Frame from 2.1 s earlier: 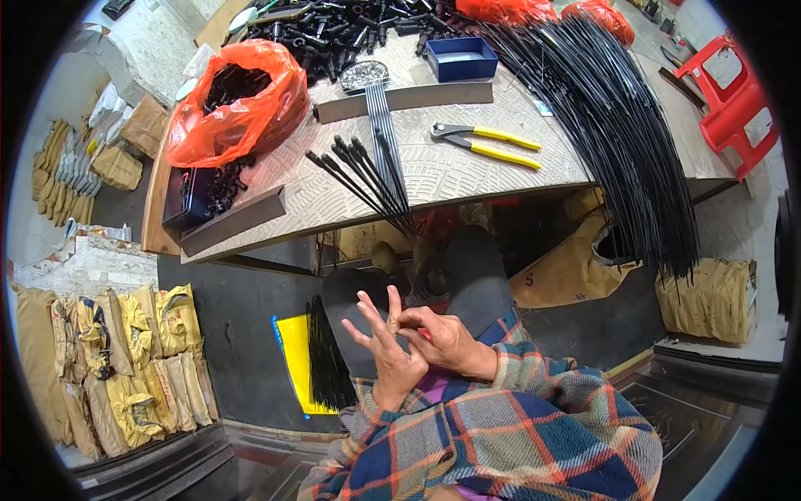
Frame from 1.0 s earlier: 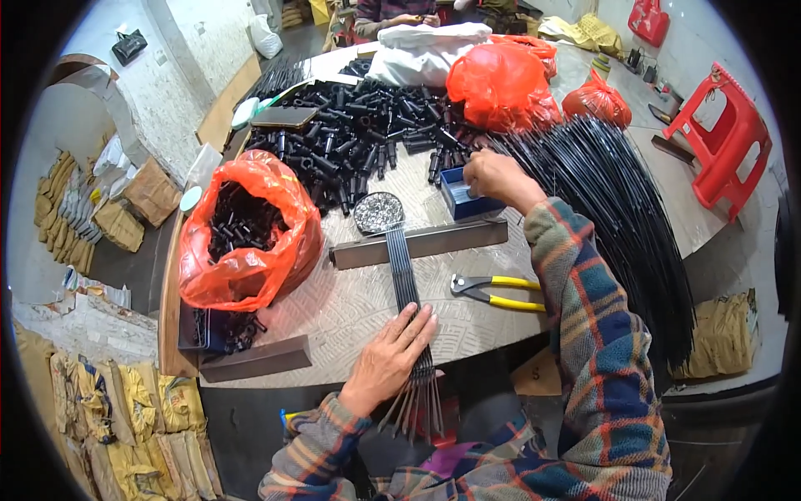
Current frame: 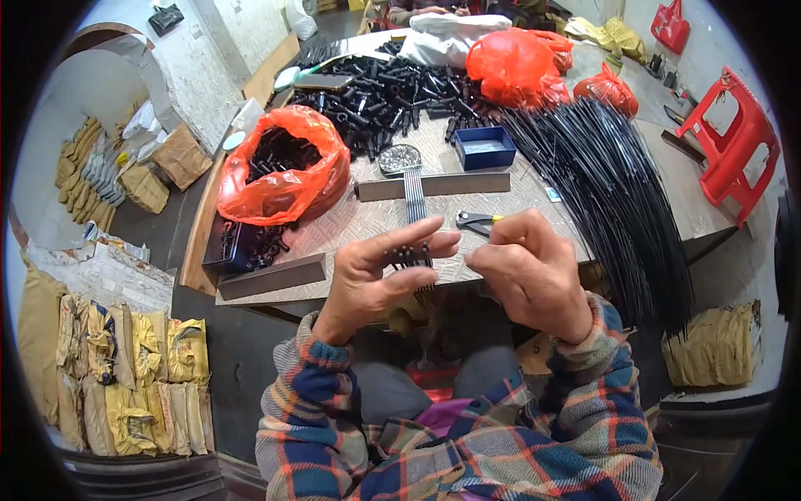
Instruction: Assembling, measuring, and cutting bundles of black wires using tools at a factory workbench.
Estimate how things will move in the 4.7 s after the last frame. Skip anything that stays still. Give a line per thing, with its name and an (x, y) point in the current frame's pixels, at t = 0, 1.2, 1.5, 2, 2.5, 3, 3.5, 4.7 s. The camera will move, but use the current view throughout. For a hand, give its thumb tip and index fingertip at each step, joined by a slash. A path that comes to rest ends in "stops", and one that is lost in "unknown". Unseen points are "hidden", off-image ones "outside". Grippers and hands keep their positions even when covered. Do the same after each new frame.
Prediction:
left hand: (435, 278)/(436, 217) (429, 282)/(440, 267) (432, 272)/(448, 241) (436, 277)/(444, 254) (431, 286)/(436, 269) (433, 287)/(437, 265) (446, 288)/(433, 213) (442, 253)/(451, 223)
right hand: (485, 263)/(477, 257) (458, 264)/(459, 260) (460, 257)/(459, 245) (466, 266)/(473, 234) (422, 277)/(414, 262) (424, 274)/(418, 260) (430, 274)/(435, 250) (485, 241)/(458, 229)

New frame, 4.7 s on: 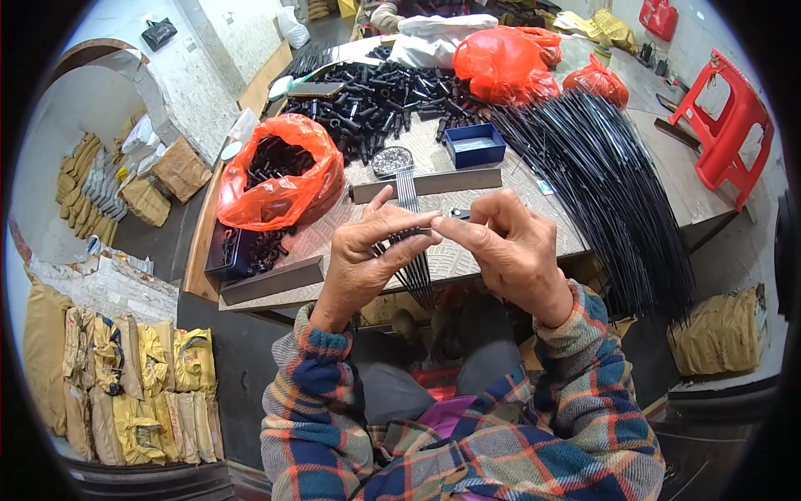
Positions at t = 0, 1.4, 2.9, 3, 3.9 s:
bundle of black umbrella ribs: (408, 244) (409, 246) (522, 387) (464, 354) (444, 346)
left hand: (429, 245)/(435, 217) (436, 274)/(437, 227) (433, 350)/(418, 337) (368, 309)/(351, 300) (445, 392)/(437, 384)
right hand: (469, 232)/(440, 220) (456, 237)/(443, 221) (696, 441)/(699, 435) (620, 427)/(618, 396) (448, 380)/(438, 374)

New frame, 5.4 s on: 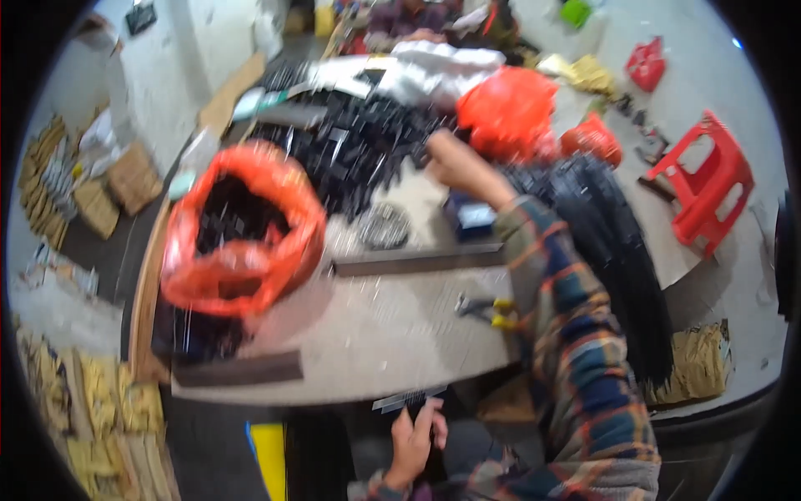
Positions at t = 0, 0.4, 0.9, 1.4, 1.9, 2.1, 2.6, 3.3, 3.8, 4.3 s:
bundle of black umbrella ribs: (432, 457) (439, 480) (433, 489) (422, 488) (427, 492) (431, 492) (454, 498) stops
long black plastic runner sleeve: hidden (353, 214) (294, 328) (327, 333) (367, 337) (384, 339) (464, 383) (465, 400) (464, 402) (494, 424)
short black plastic notched hub: hidden hidden hidden hidden hidden (362, 365) (436, 402) (440, 427) (435, 429) (417, 428)
thin silver wire: (411, 400) (413, 408) (414, 404) (385, 410) (392, 420) (398, 409) (431, 420) (455, 436) (444, 436) (436, 433)
left hand: (424, 409)/(433, 408) (433, 417)/(443, 417) (427, 416)/(438, 419) (413, 417)/(424, 418) (412, 427)/(426, 428) (392, 423)/(421, 425) (420, 434)/(432, 430) (444, 454)/(435, 437) (440, 452)/(425, 432) (431, 450)/(416, 432)
right hand: (418, 164)/(419, 160) (353, 217)/(352, 215) (284, 343)/(271, 344) (248, 330)/(231, 328) (259, 350)/(246, 343) (361, 369)/(334, 351) (438, 405)/(420, 392) (438, 426)/(428, 418) (437, 424)/(426, 416) (465, 418)/(459, 411)

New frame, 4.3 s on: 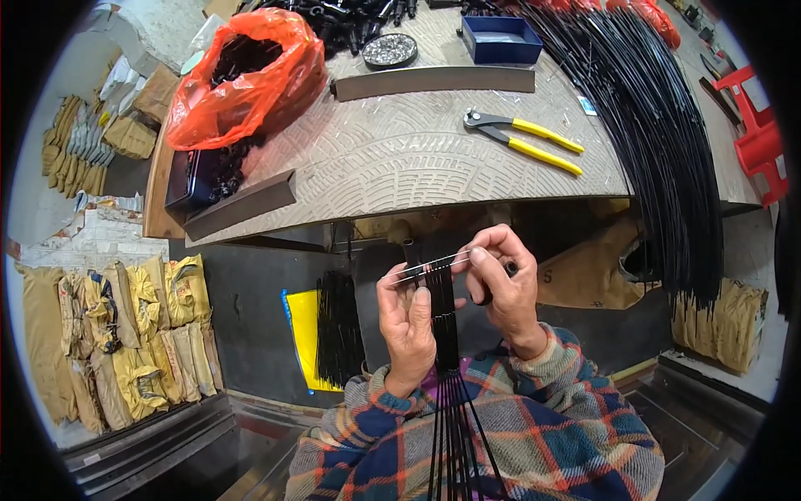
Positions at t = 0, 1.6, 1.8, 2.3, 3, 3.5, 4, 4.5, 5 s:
bundle of black umbrella ribs: (448, 363) (452, 373) (451, 373) (455, 374) (439, 375) stops
long black plastic runner sleeve: (506, 271) (463, 305) (462, 306) (453, 311) (430, 218) (417, 232) (408, 235) (394, 242) (394, 243)
short black plastic notched hub: (413, 257) (380, 288) (380, 290) (386, 293) (431, 263) (428, 271) (420, 271) (410, 276) (403, 277)
thin silver wire: (433, 267) (414, 291) (415, 292) (415, 290) (443, 279) (446, 279) (432, 279) (414, 280) (427, 275)
left hand: (424, 289)/(412, 263) (394, 310)/(386, 299) (394, 314)/(385, 303) (388, 313)/(390, 288) (424, 293)/(424, 271) (424, 294)/(424, 273) (421, 293)/(418, 264) (410, 290)/(405, 260) (397, 295)/(399, 265)
right hand: (471, 252)/(465, 243) (415, 317)/(413, 301) (415, 320)/(414, 308) (410, 320)/(405, 306) (412, 238)/(387, 201) (417, 258)/(385, 195) (410, 258)/(380, 197) (399, 265)/(375, 213) (413, 304)/(441, 202)

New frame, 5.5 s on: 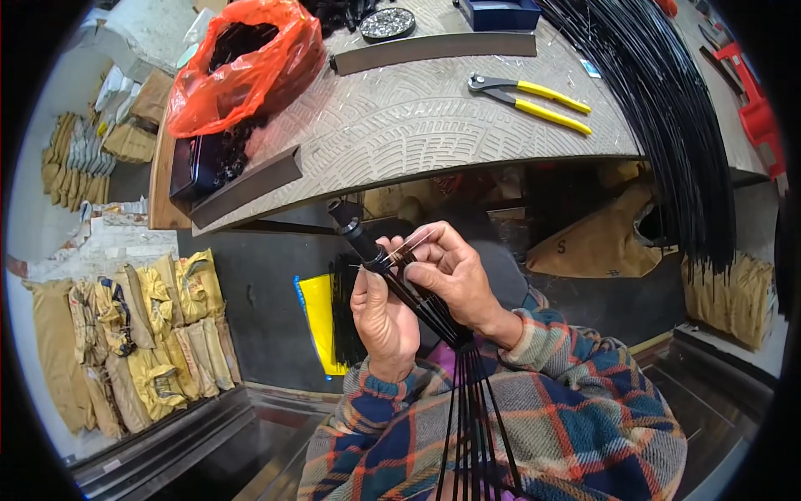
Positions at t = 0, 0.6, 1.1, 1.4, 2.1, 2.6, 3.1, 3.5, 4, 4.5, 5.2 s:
bundle of black umbrella ribs: (463, 342) (473, 342) (467, 346) (474, 342) (332, 277) (295, 294) (303, 301) (304, 310) (304, 314) (313, 322) (316, 331)
long black plastic runner sleeve: (350, 228) (352, 220) (343, 230) (351, 232) (345, 240) (293, 261) (298, 271) (297, 278) (298, 288) (305, 296) (310, 300)
short black plastic notched hub: (374, 259) (375, 249) (369, 260) (378, 264) (372, 262) (324, 275) (331, 281) (331, 290) (333, 298) (338, 304) (343, 305)
thin silver wire: (400, 252) (403, 240) (398, 251) (399, 248) (401, 265) (348, 275) (358, 284) (355, 287) (359, 303) (362, 308) (367, 310)
left hand: (373, 274)/(379, 242) (371, 266)/(385, 237) (365, 274)/(377, 241) (373, 279)/(389, 245) (378, 272)/(346, 245) (330, 288)/(315, 273) (327, 298)/(323, 264) (328, 305)/(322, 273) (323, 316)/(339, 281) (332, 322)/(341, 287) (338, 328)/(343, 289)
right hand: (410, 262)/(417, 247) (414, 255)/(405, 262) (398, 283)/(395, 275) (404, 280)/(398, 278) (382, 280)/(395, 263) (356, 290)/(359, 277) (359, 302)/(368, 281) (358, 304)/(365, 288) (362, 316)/(368, 298) (372, 319)/(371, 300) (371, 314)/(373, 300)

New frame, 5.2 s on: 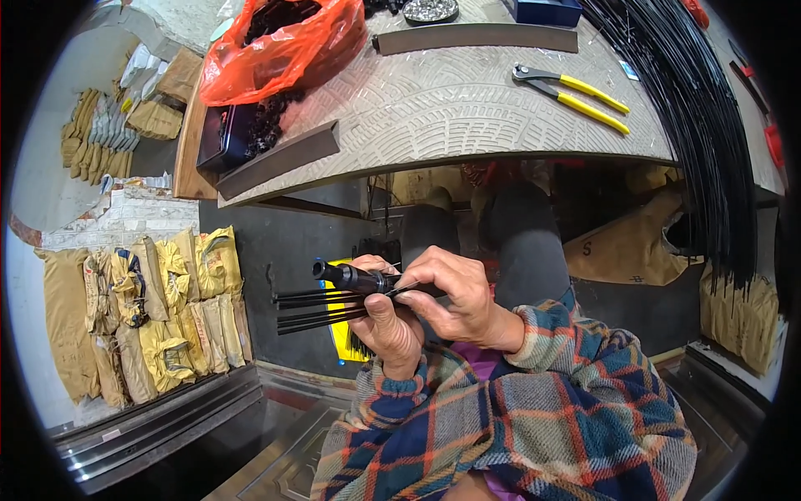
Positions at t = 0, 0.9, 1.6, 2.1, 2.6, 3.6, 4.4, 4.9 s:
bundle of black umbrella ribs: (344, 308) (352, 323) (362, 316) (409, 246) (406, 322) (432, 302) (450, 309) (428, 300)
yellow-handled cutting pliers: (569, 94) (569, 94) (569, 94) (562, 88) (522, 232) (528, 245) (547, 255) (545, 255)
long black plastic runner sleeve: (340, 276) (347, 306) (378, 293) (428, 238) (425, 306) (441, 288) (461, 296) (439, 286)
short black plastic notched hub: (376, 283) (381, 303) (409, 291) (446, 252) (436, 298) hidden hidden hidden
thin silver wire: (399, 291) (403, 302) (426, 283) (462, 250) (456, 299) (463, 286) (476, 285) (464, 280)
left hand: (369, 306)/(375, 267) (379, 329)/(392, 286) (447, 282)/(414, 256) (465, 248)/(454, 241) (468, 296)/(449, 284) (464, 282)/(446, 269) (484, 295)/(461, 281) (468, 276)/(452, 275)
right hand: (402, 295)/(406, 281) (403, 316)/(410, 275) (423, 287)/(425, 258) (573, 103)/(590, 90) (541, 237)/(523, 213) (530, 228)/(496, 212) (538, 224)/(526, 226) (542, 222)/(537, 229)

